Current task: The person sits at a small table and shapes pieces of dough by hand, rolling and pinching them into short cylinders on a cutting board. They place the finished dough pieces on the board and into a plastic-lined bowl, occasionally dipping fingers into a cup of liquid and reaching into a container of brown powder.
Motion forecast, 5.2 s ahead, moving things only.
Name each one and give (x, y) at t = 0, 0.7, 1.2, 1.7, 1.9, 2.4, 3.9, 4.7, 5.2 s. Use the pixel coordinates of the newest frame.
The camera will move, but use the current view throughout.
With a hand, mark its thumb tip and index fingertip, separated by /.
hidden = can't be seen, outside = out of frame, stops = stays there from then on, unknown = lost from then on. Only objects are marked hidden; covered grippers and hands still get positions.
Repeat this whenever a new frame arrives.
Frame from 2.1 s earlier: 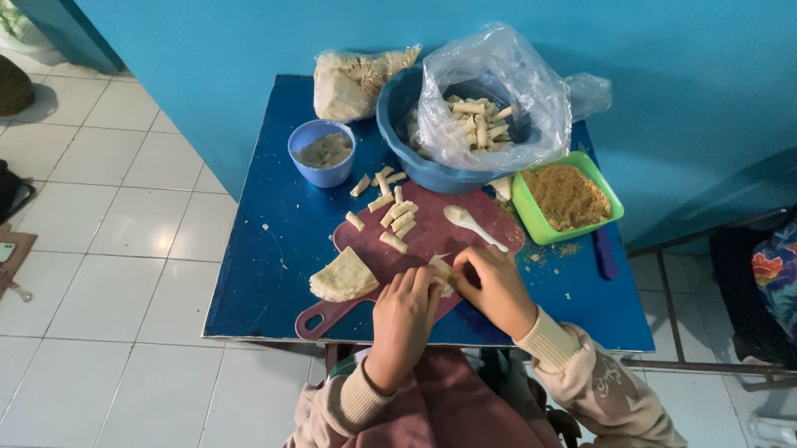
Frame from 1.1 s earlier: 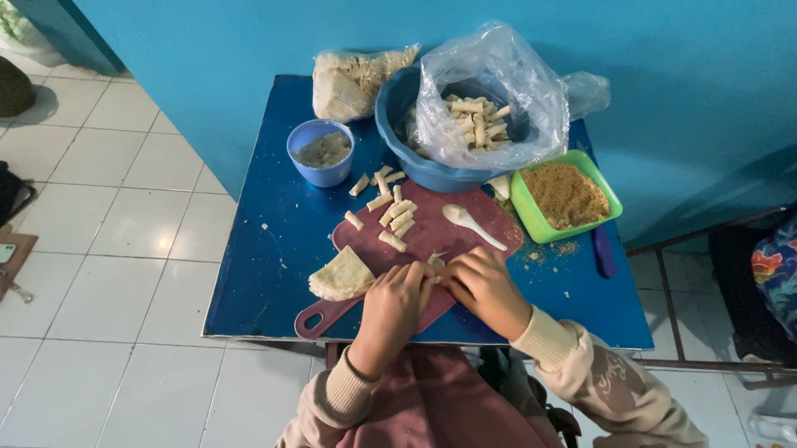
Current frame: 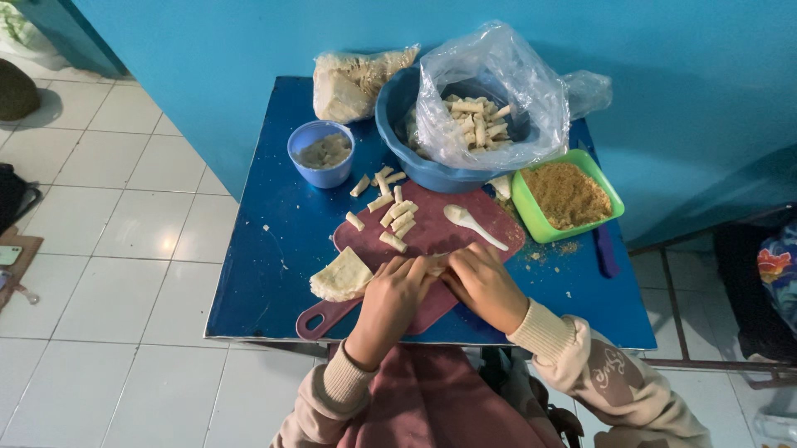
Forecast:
small rolled dough wrapper: (436, 265) (433, 256) (431, 250) (417, 230) stops
triangular dough wrapper: hidden hidden hidden (361, 272) (360, 274) (388, 260) (442, 268) (444, 274) (446, 276)
white plastic spoon: (470, 223) (470, 223) (470, 223) (470, 223) (470, 223) (470, 223) (470, 223) (466, 225) (460, 256)
left hand: (434, 276)/(432, 264) (430, 259)/(424, 249) (366, 266)/(360, 255) (361, 277)/(358, 272) (347, 266)/(347, 263) (363, 252)/(367, 245) (376, 269)/(369, 270) (433, 296)/(426, 279) (429, 295)/(432, 265)
right hand: (445, 278)/(441, 265) (449, 283)/(439, 255) (440, 260)/(433, 234) (421, 231)/(412, 217) (404, 284)/(377, 272) (419, 270)/(409, 263) (459, 273)/(466, 268) (475, 235)/(472, 216) (469, 265)/(450, 259)

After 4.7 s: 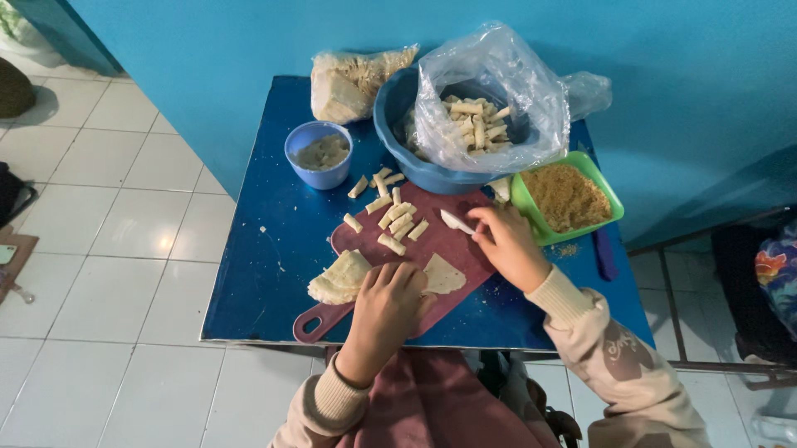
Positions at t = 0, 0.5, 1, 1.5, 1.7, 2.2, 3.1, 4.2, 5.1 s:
white plastic spoon: (464, 227) (458, 258) (461, 250) (458, 247) (458, 255) (467, 216) (464, 228) stops
left hand: (431, 297)/(424, 280) (427, 297)/(430, 266) (427, 291)/(430, 267) (427, 291)/(429, 267) (428, 291)/(430, 268) (428, 292)/(429, 266) (420, 286)/(410, 282) (434, 291)/(412, 257) (444, 286)/(413, 257)
right hand: (473, 236)/(471, 217) (468, 266)/(448, 260) (474, 261)/(452, 248) (472, 263)/(454, 245) (475, 269)/(455, 255) (477, 242)/(467, 231) (548, 212)/(550, 211) (439, 284)/(442, 273) (465, 269)/(462, 261)

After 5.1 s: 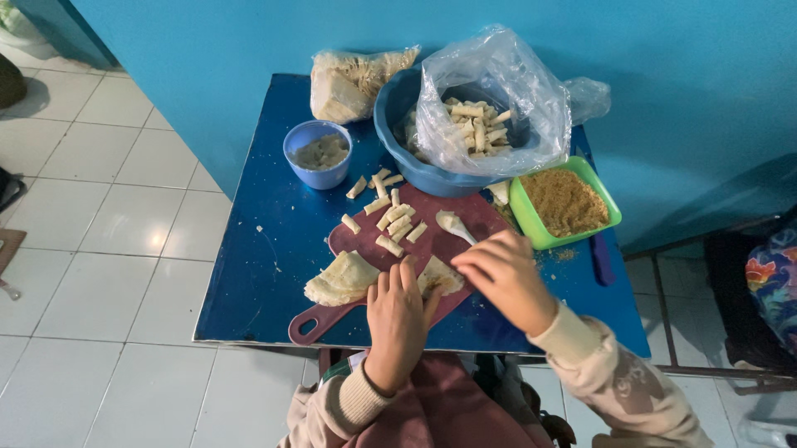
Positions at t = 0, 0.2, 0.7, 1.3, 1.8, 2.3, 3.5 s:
left hand: (440, 288)/(410, 258) (439, 284)/(412, 258) (432, 283)/(410, 256) (422, 280)/(413, 257) (428, 279)/(424, 266) (436, 287)/(438, 278) (426, 291)/(429, 283)
right hand: (461, 271)/(459, 263) (464, 272)/(461, 264) (447, 289)/(448, 283) (482, 256)/(484, 251) (562, 215)/(571, 218) (462, 278)/(465, 266) (448, 291)/(443, 278)

